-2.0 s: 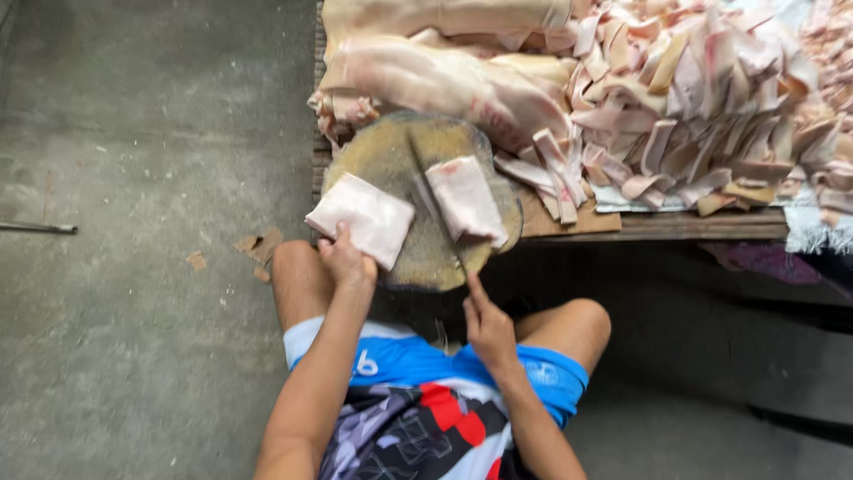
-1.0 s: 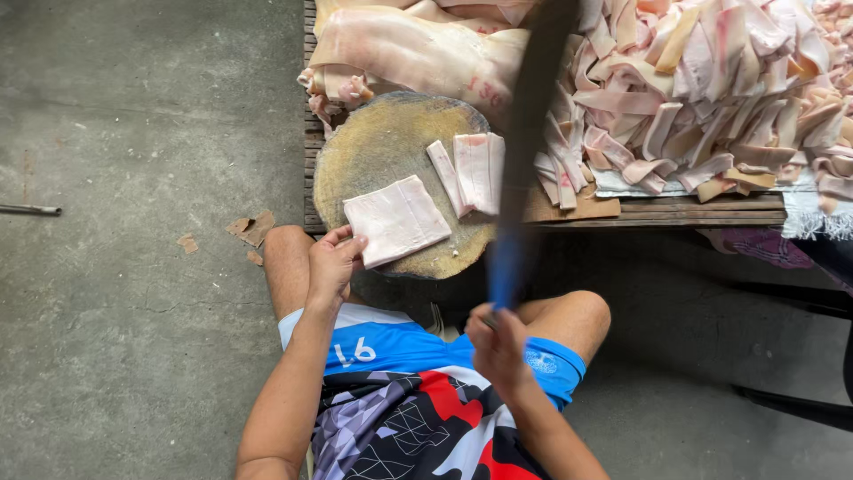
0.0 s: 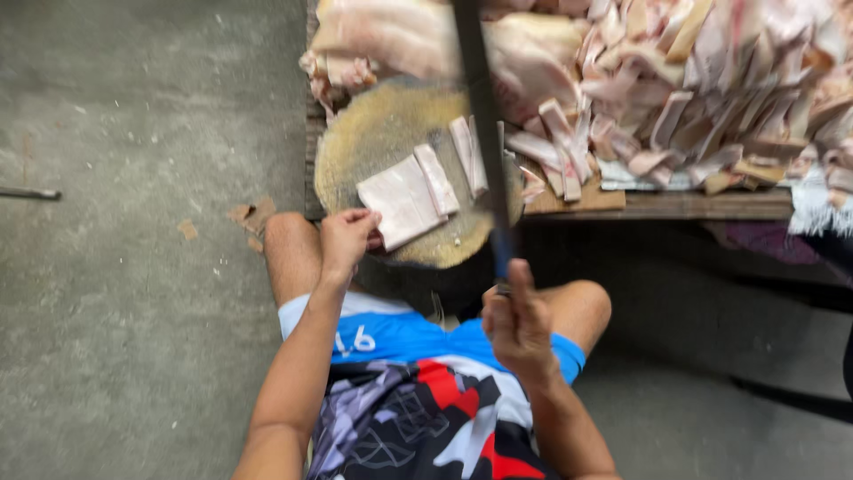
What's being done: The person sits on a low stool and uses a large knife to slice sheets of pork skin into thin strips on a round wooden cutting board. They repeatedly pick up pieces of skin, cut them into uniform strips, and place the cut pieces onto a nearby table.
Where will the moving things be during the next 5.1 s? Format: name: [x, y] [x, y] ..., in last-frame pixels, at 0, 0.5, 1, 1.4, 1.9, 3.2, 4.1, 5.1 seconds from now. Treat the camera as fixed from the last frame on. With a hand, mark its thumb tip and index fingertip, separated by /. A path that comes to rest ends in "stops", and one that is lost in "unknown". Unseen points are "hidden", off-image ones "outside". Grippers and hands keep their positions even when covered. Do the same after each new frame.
large machete-style knife: [490, 153] [424, 201] [411, 192] [419, 196] [428, 200] [452, 194] [586, 211] [574, 221]
small rectangular piece of pork skin: [401, 201] [398, 208] [408, 201] [408, 201] [423, 200] [454, 193] [455, 195] [592, 43]
small bunch of pork skin strips: [475, 155] [475, 155] [475, 155] [475, 155] [475, 155] [475, 155] [505, 162] [623, 20]
left hand: [378, 213]/[379, 216] [380, 215]/[380, 217] [377, 215]/[380, 219] [375, 218]/[378, 221] [410, 198]/[393, 174] [444, 202]/[449, 194] [438, 187]/[505, 198] [579, 89]/[582, 52]
right hand: [497, 307]/[517, 272] [450, 286]/[455, 254] [445, 288]/[447, 252] [452, 295]/[452, 269] [451, 287]/[476, 250] [470, 277]/[494, 232] [546, 278]/[548, 242] [530, 286]/[537, 255]

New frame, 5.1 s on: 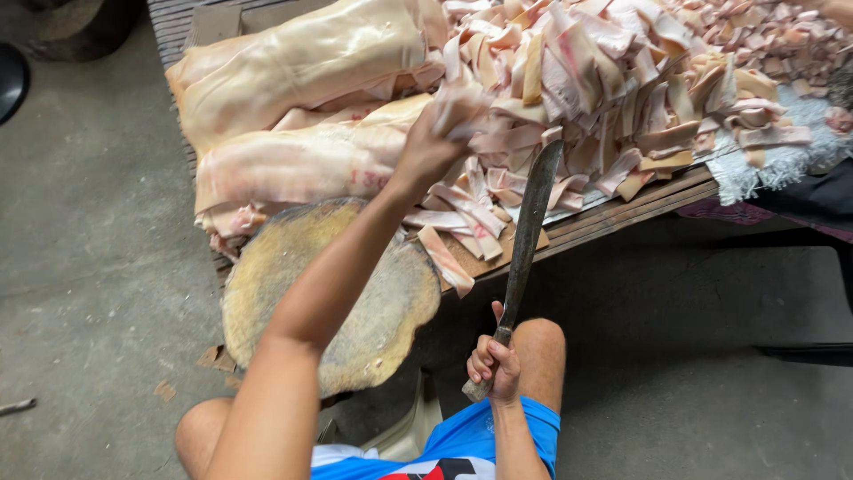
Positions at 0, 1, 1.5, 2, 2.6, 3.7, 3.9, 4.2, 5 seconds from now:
large machete-style knife: [521, 260] [499, 248] [532, 246] [483, 253] [478, 240] [387, 217] [620, 256] [390, 257] [367, 254]
long sheet of pork skin: [313, 163] [414, 28] [352, 25] [351, 275] [347, 282] [329, 278] [332, 272] [335, 267] [337, 264]
left hand: [475, 143]/[469, 102] [387, 51]/[376, 2] [240, 94]/[213, 57] [258, 337]/[237, 308] [303, 295]/[274, 255] [260, 284]/[261, 266] [260, 280]/[260, 260] [254, 288]/[259, 268] [246, 291]/[271, 259]
right hand: [492, 342]/[494, 304] [478, 327]/[482, 290] [507, 323]/[509, 285] [478, 324]/[479, 288] [475, 298]/[472, 286] [443, 358]/[451, 314] [482, 361]/[519, 327] [438, 336]/[434, 302] [408, 337]/[405, 305]

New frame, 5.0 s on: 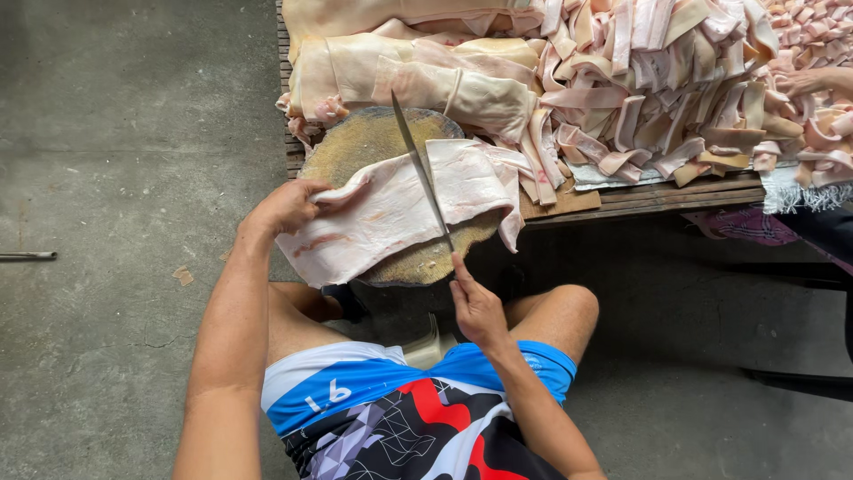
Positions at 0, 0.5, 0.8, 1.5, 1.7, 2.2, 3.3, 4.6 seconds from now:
large machete-style knife: [432, 200] [573, 159] [422, 221] [414, 210] [415, 182] [418, 217] [571, 127] [474, 215]
long sheet of pork skin: [396, 209] [364, 221] [360, 231] [367, 231] [367, 224] [369, 230] [379, 216] [414, 213]
left hand: [308, 216]/[335, 195] [310, 216]/[333, 192] [303, 217]/[327, 195] [336, 216]/[350, 199] [334, 209]/[344, 191] [327, 209]/[338, 197] [350, 201]/[349, 196] [381, 211]/[382, 197]
right hand: [453, 285]/[457, 253] [517, 321]/[554, 291] [446, 306]/[445, 274] [432, 289]/[434, 256] [447, 282]/[449, 244] [442, 293]/[443, 260] [476, 294]/[473, 285] [480, 286]/[497, 248]

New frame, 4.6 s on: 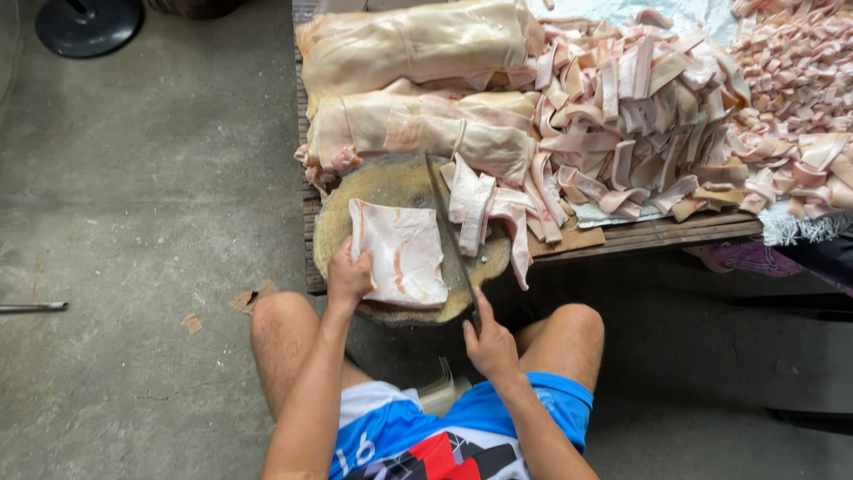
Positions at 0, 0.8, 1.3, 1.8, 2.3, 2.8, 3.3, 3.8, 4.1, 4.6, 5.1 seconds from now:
large machete-style knife: [457, 253] [458, 255] [466, 249] [458, 252] [423, 241] [439, 184] [456, 238] [415, 243] [419, 217] [413, 264] [428, 245]
long sheet of pork skin: [400, 253] [416, 256] [425, 256] [386, 271] [380, 260] [381, 259] [377, 245] [388, 258] [385, 255] [381, 269] [358, 263]
left hand: [367, 252]/[369, 239] [384, 252]/[382, 233] [392, 255]/[392, 236] [356, 248]/[369, 234] [337, 246]/[341, 238] [331, 245]/[336, 236] [397, 241]/[393, 238] [344, 237]/[331, 206] [337, 232]/[336, 220] [330, 239]/[333, 228] [348, 229]/[351, 213]
right hand: [466, 323]/[481, 285] [470, 337]/[487, 288] [488, 331]/[493, 282] [464, 331]/[471, 282] [444, 325]/[450, 289] [460, 323]/[473, 279] [467, 334]/[474, 296] [436, 326]/[436, 294] [447, 322]/[451, 279] [437, 328]/[438, 298] [457, 308]/[458, 280]

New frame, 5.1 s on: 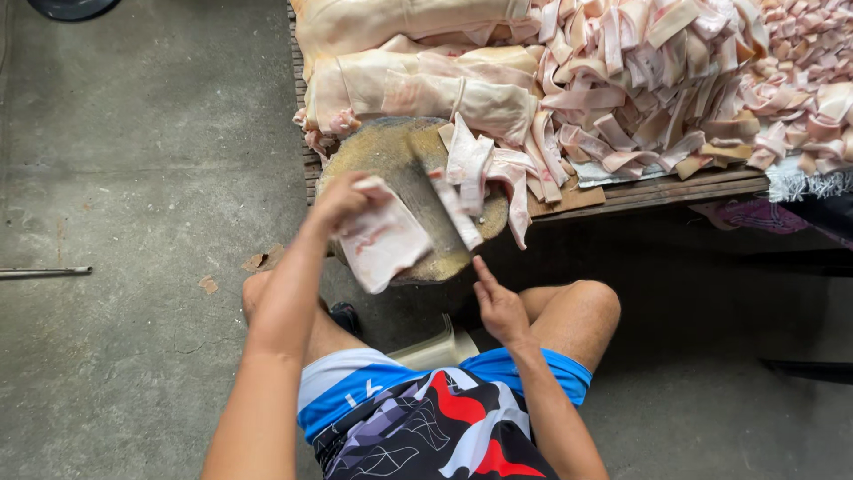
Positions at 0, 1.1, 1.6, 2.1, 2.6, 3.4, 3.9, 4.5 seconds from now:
large machete-style knife: [450, 217] hidden [425, 208] [492, 168] [427, 215] [432, 177] [426, 204] [411, 200]
long sheet of pork skin: [381, 235] [390, 229] [388, 229] [389, 224] [364, 227] [395, 234] [387, 232] [395, 223]
left hand: [371, 201]/[374, 185] [347, 232]/[341, 217] [363, 229]/[353, 214] [354, 226]/[347, 215] [344, 227]/[330, 217] [376, 251]/[369, 239] [376, 258]/[369, 242] [383, 245]/[374, 238]
right hand: [479, 280]/[481, 252] [459, 302]/[456, 282] [450, 286]/[454, 253] [492, 314]/[486, 299] [456, 285]/[455, 256] [472, 301]/[478, 265] [451, 282]/[453, 253] [441, 291]/[442, 256]

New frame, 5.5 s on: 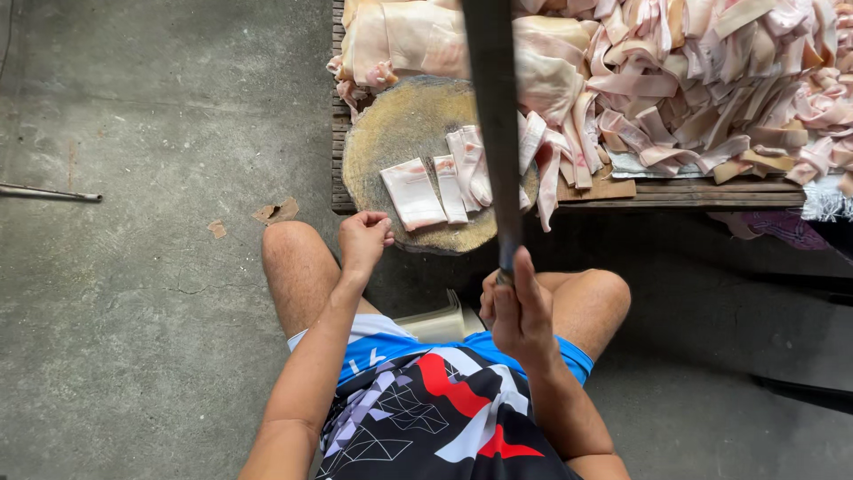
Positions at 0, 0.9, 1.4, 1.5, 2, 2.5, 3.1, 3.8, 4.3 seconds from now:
large machete-style knife: [500, 133] [578, 197] [593, 204] [589, 199] [591, 205] [603, 216] [606, 222] [606, 208] [580, 199]
long sheet of pork skin: [412, 195] [470, 157] hidden hidden hidden hidden hidden hidden hidden
pork skin offcut with pointed tail: [545, 147] [545, 147] [545, 147] [545, 147] [545, 147] [545, 147] [545, 147] [547, 149] [510, 158]
large bunch of pork skin strips: [469, 171] [547, 135] [573, 98] [567, 99] [567, 112] outside hidden hidden hidden
left hand: [388, 218]/[388, 216] [483, 179]/[480, 164] [477, 186]/[538, 184] [487, 189]/[537, 192] [490, 185]/[498, 175] [618, 41]/[603, 10] [545, 162]/[532, 158] [497, 139]/[501, 132] [417, 186]/[424, 189]
right hand: [499, 290]/[522, 256] [553, 268]/[569, 241] [563, 266]/[569, 249] [559, 264]/[567, 245] [559, 268]/[567, 250] [570, 273]/[569, 266] [573, 272]/[577, 260] [569, 264]/[570, 254] [560, 266]/[569, 242]

